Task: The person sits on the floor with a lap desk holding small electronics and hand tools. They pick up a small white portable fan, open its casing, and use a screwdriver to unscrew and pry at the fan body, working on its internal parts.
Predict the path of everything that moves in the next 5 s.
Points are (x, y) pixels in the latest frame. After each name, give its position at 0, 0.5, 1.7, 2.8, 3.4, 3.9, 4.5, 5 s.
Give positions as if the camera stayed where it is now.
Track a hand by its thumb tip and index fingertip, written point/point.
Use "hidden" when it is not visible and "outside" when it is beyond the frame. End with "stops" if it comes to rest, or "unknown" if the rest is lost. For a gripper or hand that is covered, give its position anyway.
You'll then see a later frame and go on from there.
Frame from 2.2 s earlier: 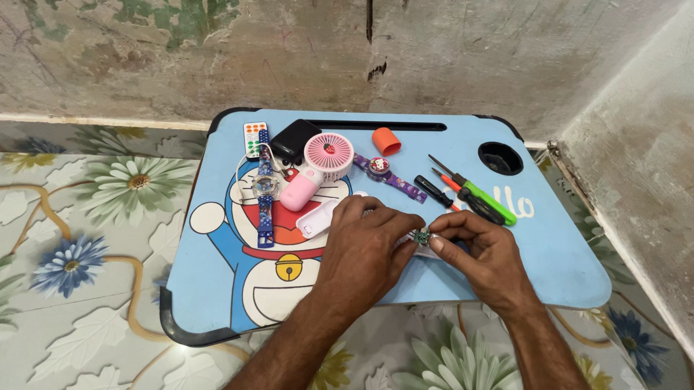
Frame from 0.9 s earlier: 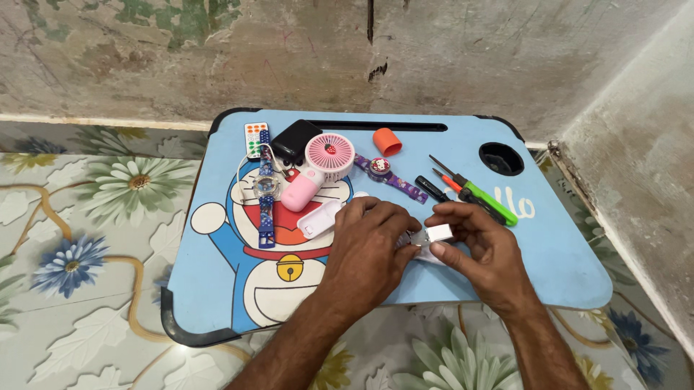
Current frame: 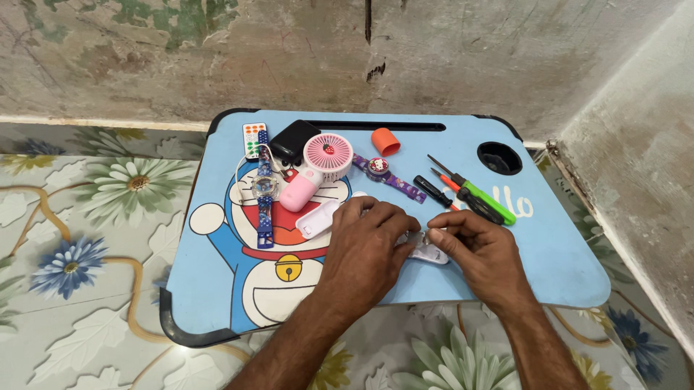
white portable fan with orange grille: (418, 246) (412, 242) (388, 240) (395, 243) (403, 242) stops
left hand: (412, 246)/(415, 226) (410, 248)/(417, 223) (380, 265)/(377, 209) (374, 278)/(383, 208) (384, 266)/(394, 207) (382, 265)/(399, 210) (380, 263)/(396, 204) (380, 270)/(392, 202)
right hand: (434, 235)/(430, 228) (429, 246)/(427, 229) (428, 252)/(425, 231) (410, 264)/(419, 226) stops

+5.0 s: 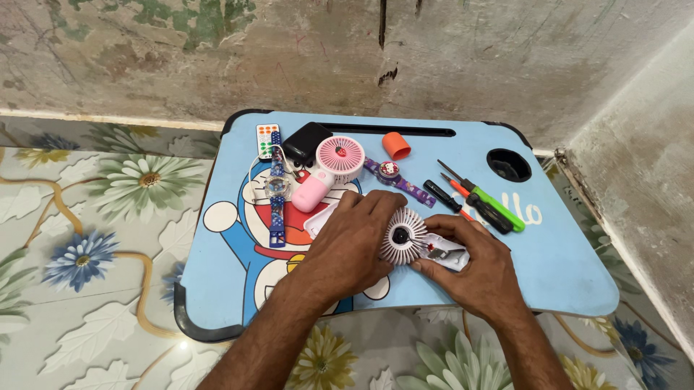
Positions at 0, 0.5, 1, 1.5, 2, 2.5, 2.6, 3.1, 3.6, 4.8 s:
left hand: (390, 270)/(403, 203) (390, 270)/(401, 205) (394, 271)/(402, 206) (401, 271)/(407, 203) (405, 273)/(407, 203) (405, 272)/(408, 201) (405, 269)/(407, 200) (415, 267)/(400, 192) (423, 244)/(386, 192) (397, 209)/(387, 224)
right hand: (415, 268)/(427, 225) (414, 268)/(427, 226) (415, 268)/(428, 225) (422, 266)/(432, 224) (425, 266)/(433, 222) (424, 266)/(434, 223) (424, 266)/(434, 223) (425, 261)/(436, 216) (427, 254)/(433, 216) (442, 238)/(434, 220)

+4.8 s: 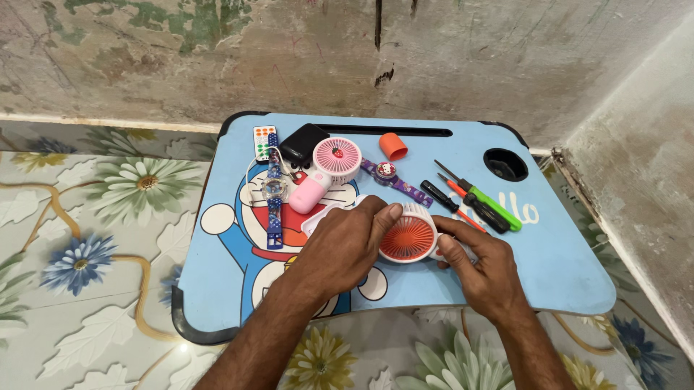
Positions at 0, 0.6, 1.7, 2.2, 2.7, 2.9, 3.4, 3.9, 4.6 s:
white portable fan with orange grille: (413, 235) (413, 235) (418, 234) (418, 233) (417, 236) (417, 237) (413, 240) (406, 240) (401, 228)
left hand: (395, 209)/(385, 223) (395, 209)/(385, 223) (402, 213)/(388, 214) (410, 274)/(395, 201) (402, 278)/(393, 203) (400, 278)/(394, 207) (393, 283)/(398, 207) (376, 276)/(395, 212) (382, 270)/(384, 201)
right hand: (440, 238)/(432, 220) (441, 238)/(433, 220) (442, 244)/(435, 221) (438, 249)/(439, 216) (438, 255)/(439, 216) (436, 255)/(437, 215) (428, 265)/(431, 221) (456, 228)/(461, 204) (463, 218)/(469, 204)

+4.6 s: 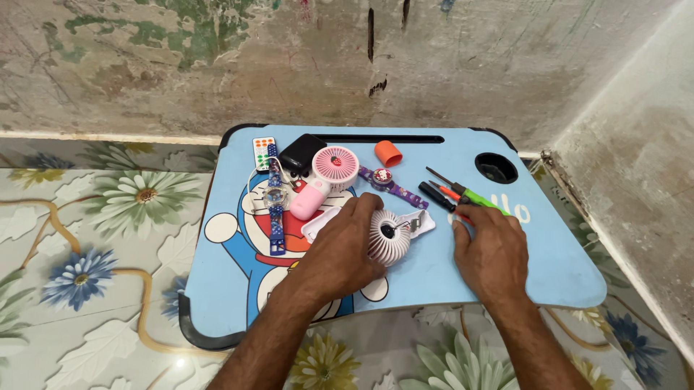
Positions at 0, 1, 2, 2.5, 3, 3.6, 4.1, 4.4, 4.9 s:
white portable fan with orange grille: (396, 234) (410, 241) (409, 238) (410, 237) (409, 236) (409, 236) (411, 234) (414, 235) (418, 225)
screwdriver with black handle and orange shaft: (454, 210) (476, 211) (464, 224) (470, 223) (471, 222) (472, 222) (472, 222) (483, 220) (482, 226)
left hand: (379, 276)/(379, 209) (391, 266)/(398, 212) (384, 262)/(400, 209) (384, 262)/(401, 207) (380, 262)/(403, 207) (378, 262)/(402, 208) (390, 265)/(402, 204) (402, 282)/(407, 199) (418, 252)/(400, 203)
right hand: (455, 223)/(461, 208) (476, 218)/(484, 214) (460, 230)/(461, 220) (464, 228)/(459, 217) (465, 227)/(460, 216) (464, 228)/(462, 218) (466, 228)/(467, 216) (477, 227)/(467, 215) (470, 230)/(469, 213)

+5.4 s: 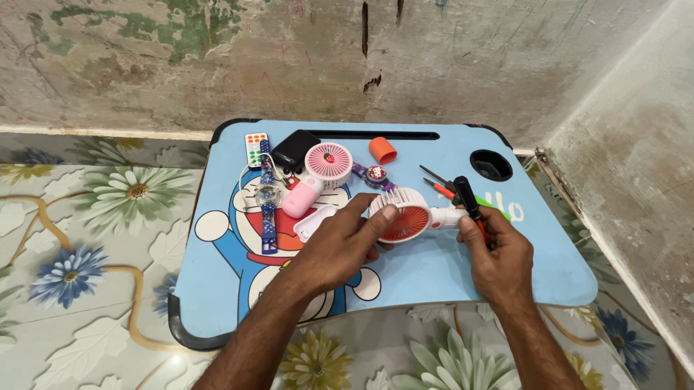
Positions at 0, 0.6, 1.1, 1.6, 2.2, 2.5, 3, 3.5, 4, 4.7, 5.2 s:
white portable fan with orange grille: (411, 217) (410, 221) (406, 224) (403, 224) (408, 224) (408, 223) (409, 225) (408, 224) (403, 222) (394, 221) (386, 224)
screwdriver with black handle and orange shaft: (477, 219) (476, 220) (477, 221) (482, 220) (479, 223) (482, 219) (481, 217) (478, 216) (494, 209) (523, 208) (519, 202)
left hand: (393, 210)/(384, 208) (381, 204)/(374, 230) (377, 203)/(378, 195) (369, 197)/(376, 202) (385, 213)/(388, 209) (402, 251)/(395, 207) (405, 245)/(390, 211) (413, 245)/(393, 206) (411, 244)/(392, 204) (402, 228)/(383, 185) (388, 209)/(391, 183)
right hand: (463, 221)/(463, 211) (461, 221)/(459, 211) (463, 221)/(458, 213) (469, 219)/(461, 210) (462, 223)/(457, 214) (469, 218)/(459, 216) (470, 215)/(463, 228) (467, 213)/(463, 235) (484, 211)/(467, 215) (486, 203)/(482, 205) (477, 192)/(456, 190)

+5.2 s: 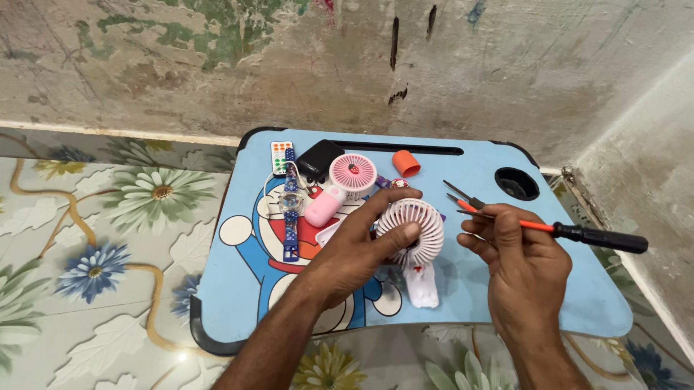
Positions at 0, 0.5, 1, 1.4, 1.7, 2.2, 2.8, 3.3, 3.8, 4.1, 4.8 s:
white portable fan with orange grille: (413, 243) (405, 243) (400, 246) (401, 250) (406, 248) (411, 248) stops
screwdriver with black handle and orange shaft: (553, 229) (521, 230) (518, 254) (517, 256) (517, 255) (514, 258) (514, 256) (513, 257) (514, 259) (516, 255) (517, 265)
left hand: (417, 229)/(419, 202) (426, 241)/(409, 202) (425, 245)/(414, 208) (425, 256)/(411, 216) (428, 268)/(415, 213) (420, 290)/(417, 214) (418, 287)/(419, 214) (421, 283)/(417, 215) (424, 280)/(418, 215) (425, 285)/(425, 213) (419, 288)/(423, 210)
right hand: (508, 216)/(485, 212) (482, 219)/(460, 218) (466, 242)/(457, 233) (463, 246)/(452, 242) (462, 249)/(450, 245) (460, 247)/(446, 247) (459, 248)/(449, 246) (455, 248)/(446, 246) (454, 248)/(448, 245) (461, 245)/(451, 243) (459, 252)/(452, 245)

